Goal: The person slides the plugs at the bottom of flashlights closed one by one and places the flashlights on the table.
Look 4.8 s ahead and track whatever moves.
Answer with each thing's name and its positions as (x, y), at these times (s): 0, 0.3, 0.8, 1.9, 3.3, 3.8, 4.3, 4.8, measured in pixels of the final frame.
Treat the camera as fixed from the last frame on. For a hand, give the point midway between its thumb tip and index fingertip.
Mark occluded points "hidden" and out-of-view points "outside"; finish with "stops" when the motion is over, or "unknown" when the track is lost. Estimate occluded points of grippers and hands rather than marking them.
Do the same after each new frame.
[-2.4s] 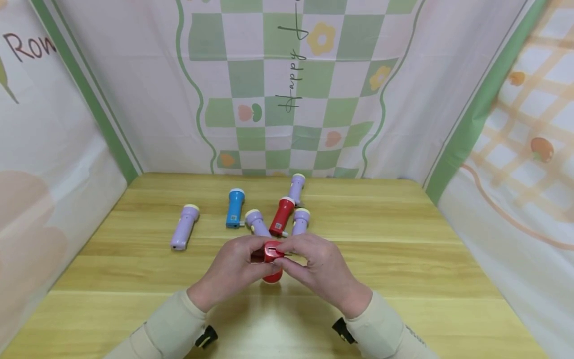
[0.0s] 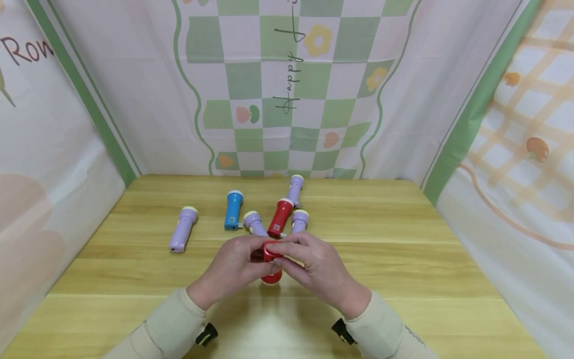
red flashlight: (271, 263) (271, 260) (272, 258) (271, 248) (246, 236) (226, 231) (213, 231) (213, 234)
left hand: (295, 257) (295, 256) (295, 256) (289, 250) (267, 245) (245, 242) (232, 242) (232, 244)
right hand: (283, 256) (283, 255) (283, 255) (285, 248) (290, 245) (296, 242) (295, 243) unknown

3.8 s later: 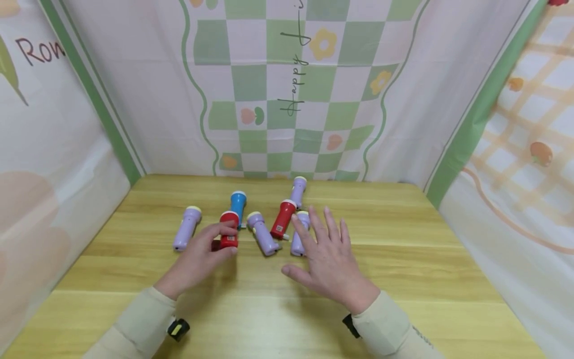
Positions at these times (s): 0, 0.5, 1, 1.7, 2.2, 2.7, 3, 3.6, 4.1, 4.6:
red flashlight: (230, 230) (217, 231) (217, 234) (217, 236) (217, 238) (214, 236) (212, 233) (205, 227) stops
left hand: (249, 242) (236, 242) (236, 244) (235, 248) (235, 253) (230, 247) (226, 249) (220, 246) stops

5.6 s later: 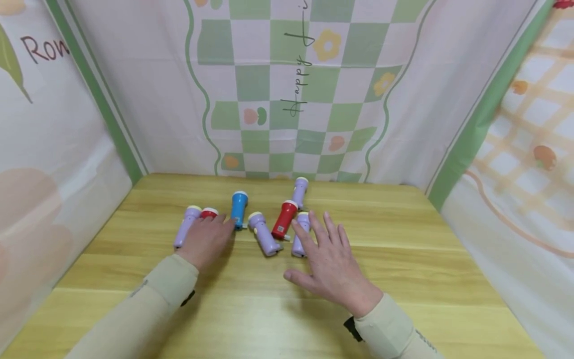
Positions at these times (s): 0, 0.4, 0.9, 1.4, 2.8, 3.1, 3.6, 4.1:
left hand: (240, 228) (246, 225) (248, 224) (253, 227) (252, 233) (252, 235) (251, 235) (248, 232)

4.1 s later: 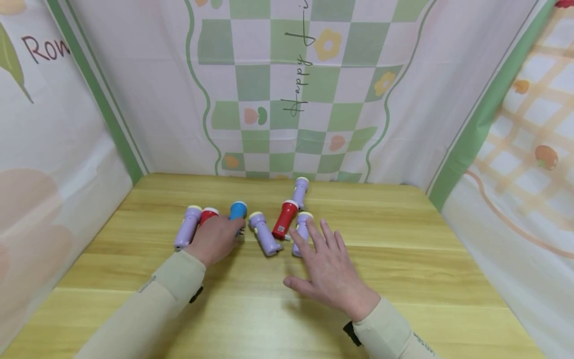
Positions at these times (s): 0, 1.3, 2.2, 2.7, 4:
blue flashlight: (237, 217) (235, 228) (236, 231) (240, 233) (264, 251)
left hand: (249, 232) (248, 226) (251, 222) (254, 227) (282, 238)

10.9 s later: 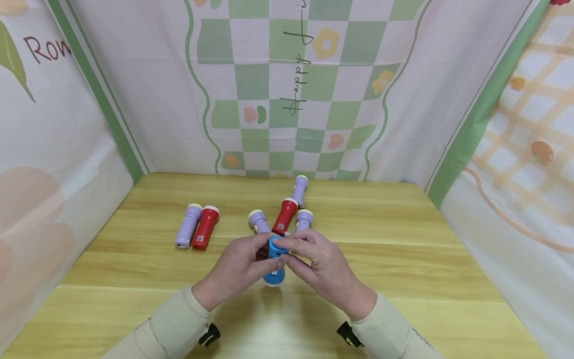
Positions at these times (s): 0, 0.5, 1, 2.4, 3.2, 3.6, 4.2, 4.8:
blue flashlight: (275, 261) (275, 259) (275, 259) (276, 252) (275, 249) (272, 245) (263, 237) (242, 228)
left hand: (298, 253) (298, 253) (296, 253) (296, 253) (285, 238) (284, 233) (273, 228) (254, 221)
right hand: (290, 252) (291, 252) (289, 249) (291, 249) (290, 253) (284, 255) (285, 255) (299, 241)

